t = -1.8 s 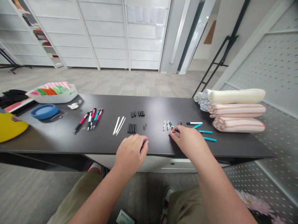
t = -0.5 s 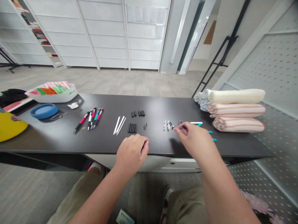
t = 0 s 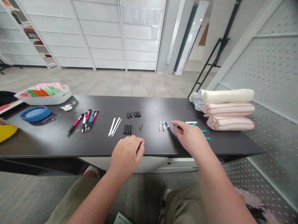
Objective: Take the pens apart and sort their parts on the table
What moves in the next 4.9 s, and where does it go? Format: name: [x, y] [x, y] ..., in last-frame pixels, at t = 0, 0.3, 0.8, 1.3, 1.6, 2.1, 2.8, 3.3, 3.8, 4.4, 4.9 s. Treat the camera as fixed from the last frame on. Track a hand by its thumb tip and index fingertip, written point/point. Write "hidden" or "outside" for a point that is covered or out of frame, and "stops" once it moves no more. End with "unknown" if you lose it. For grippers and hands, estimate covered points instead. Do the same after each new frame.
red pen barrel with black clip: [176, 130] [176, 130] [175, 130] [175, 129] [179, 129] [177, 130] [175, 129] [184, 126] [198, 138] [199, 138] [201, 143]
small pen clicker: [169, 126] [169, 127] [169, 128] [169, 128] [173, 129] [173, 130] [169, 129] stops
left hand: [142, 144]/[142, 145] [142, 144]/[142, 145] [142, 144]/[142, 145] [142, 144]/[142, 145] [142, 144]/[142, 145] [142, 144]/[142, 145] [142, 144]/[142, 146] [142, 144]/[142, 145] [142, 143]/[142, 145] [137, 142]/[139, 144] [93, 127]/[91, 126]
right hand: [176, 128]/[172, 124] [174, 130]/[170, 127] [171, 131]/[170, 129] [171, 130]/[171, 131] [175, 130]/[176, 130] [176, 131]/[176, 132] [173, 131]/[171, 130] [177, 125]/[181, 124] [199, 140]/[195, 138] [189, 135]/[189, 135] [136, 145]/[135, 145]

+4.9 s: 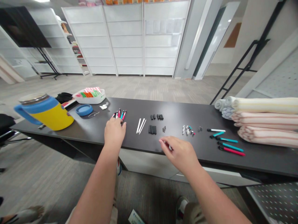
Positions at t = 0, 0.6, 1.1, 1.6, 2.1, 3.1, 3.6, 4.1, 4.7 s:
red pen (barrel): [124, 116] [124, 116] [128, 116] [149, 130] [153, 133] [156, 131] [156, 129] [151, 130] [151, 135]
silver pen tip cone: hidden hidden hidden hidden hidden [143, 122] [143, 119] [160, 130] [162, 134]
black rubber pen grip: hidden hidden hidden [140, 130] [144, 130] [146, 125] [147, 124] [155, 131] [156, 135]
left hand: [124, 123]/[122, 122] [123, 122]/[122, 123] [126, 123]/[124, 125] [138, 131]/[137, 129] [142, 130]/[142, 127] [142, 122]/[143, 121] [148, 125]/[149, 122] [151, 133]/[154, 130] [154, 138]/[154, 135]
right hand: [163, 142]/[161, 143] [153, 136]/[152, 138] [155, 138]/[154, 141] unknown

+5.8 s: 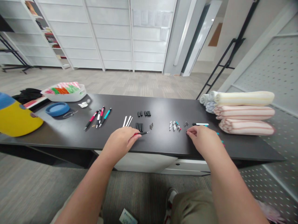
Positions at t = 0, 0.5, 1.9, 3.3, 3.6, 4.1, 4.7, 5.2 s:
red pen (barrel): [136, 134] [135, 135] [141, 142] [142, 146] stops
black rubber pen grip: [143, 133] [144, 134] [146, 141] [147, 145] stops
left hand: [139, 136]/[139, 134] [140, 137]/[140, 135] [142, 146]/[137, 146] [143, 149]/[139, 150] [142, 149]/[139, 150] [141, 148]/[139, 151] [141, 147]/[137, 150] [142, 148]/[140, 151]
right hand: [189, 133]/[188, 134] [189, 129]/[190, 126] [148, 142]/[147, 143] [148, 146]/[146, 146] [148, 146]/[147, 145] [149, 146]/[147, 144] [146, 148]/[144, 141] [148, 147]/[147, 144]

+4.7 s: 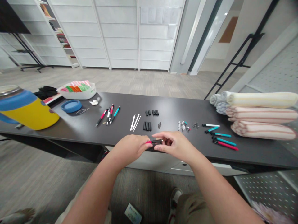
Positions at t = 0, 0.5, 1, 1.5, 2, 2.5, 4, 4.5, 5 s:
red pen (barrel): [149, 142] [149, 143] [148, 143] [125, 135] [130, 137] [136, 135] [152, 135] stops
black rubber pen grip: [157, 142] [156, 143] [158, 142] [166, 130] [162, 111] [160, 112] stops
black pen front tube: hidden hidden hidden [136, 132] [140, 132] [144, 132] [157, 135] [161, 135] [158, 135]
left hand: [150, 145]/[145, 147] [151, 146]/[148, 149] [150, 146]/[149, 149] [131, 138]/[128, 143] [135, 138]/[133, 143] [139, 137]/[140, 136] [150, 137]/[149, 137] stops
right hand: [155, 146]/[153, 140] [158, 145]/[156, 143] [159, 144]/[157, 142] [169, 134]/[167, 132] [163, 113]/[163, 111] [163, 113]/[162, 114] [159, 136]/[158, 138] [158, 137]/[157, 136] [158, 136]/[159, 140]

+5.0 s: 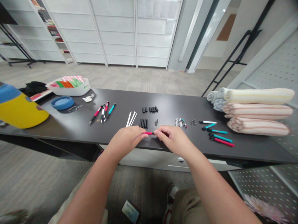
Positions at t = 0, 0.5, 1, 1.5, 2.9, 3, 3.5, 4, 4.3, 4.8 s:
red pen (barrel): [148, 133] [147, 133] [145, 128] [142, 126] [131, 117] stops
black pen front tube: [154, 133] [156, 132] [165, 126] [168, 123] [159, 126] [158, 126] [154, 126] [152, 127] [150, 126] [149, 126]
white ink refill: hidden hidden [154, 127] [154, 124] [142, 110] stops
left hand: [146, 136]/[145, 135] [146, 135]/[144, 135] [142, 131]/[148, 126] [138, 130]/[146, 124] [131, 120]/[135, 114] stops
right hand: [155, 133]/[155, 138] [155, 134]/[155, 136] [162, 127]/[161, 126] [166, 124]/[165, 123] [161, 130]/[160, 128] [159, 130]/[159, 128] [156, 127]/[156, 128] [156, 123]/[155, 123] [156, 124]/[155, 124] [149, 132]/[149, 131]

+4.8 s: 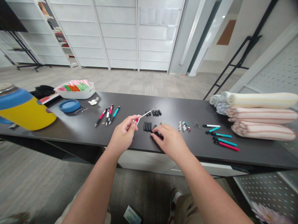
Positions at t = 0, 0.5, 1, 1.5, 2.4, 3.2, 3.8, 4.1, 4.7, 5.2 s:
red pen (barrel): [136, 121] [137, 121] [141, 130] [137, 129] [136, 128] [135, 130] [140, 132] [130, 125] [129, 126] [129, 128]
white ink refill: [147, 113] [147, 115] [153, 127] [152, 124] [150, 122] [151, 122] [156, 128] [158, 122] [137, 123] [137, 126]
small metal spring: [154, 109] [154, 111] [159, 125] [195, 117] [164, 127] [162, 127] [163, 125] [163, 125] hidden hidden
left hand: [136, 124]/[139, 118] [137, 124]/[141, 119] [146, 132]/[148, 130] [144, 129]/[144, 130] [143, 128]/[142, 128] [143, 127]/[143, 129] [147, 132]/[147, 132] [139, 124]/[138, 123] [128, 119]/[128, 116] [128, 118]/[128, 115]
right hand: [153, 135]/[153, 134] [156, 130]/[156, 128] [162, 126]/[160, 126] [194, 118]/[194, 120] [166, 127]/[167, 131] [164, 127]/[163, 128] [159, 129]/[157, 128] [165, 124]/[163, 125] [141, 129]/[139, 130] [141, 130]/[137, 125]

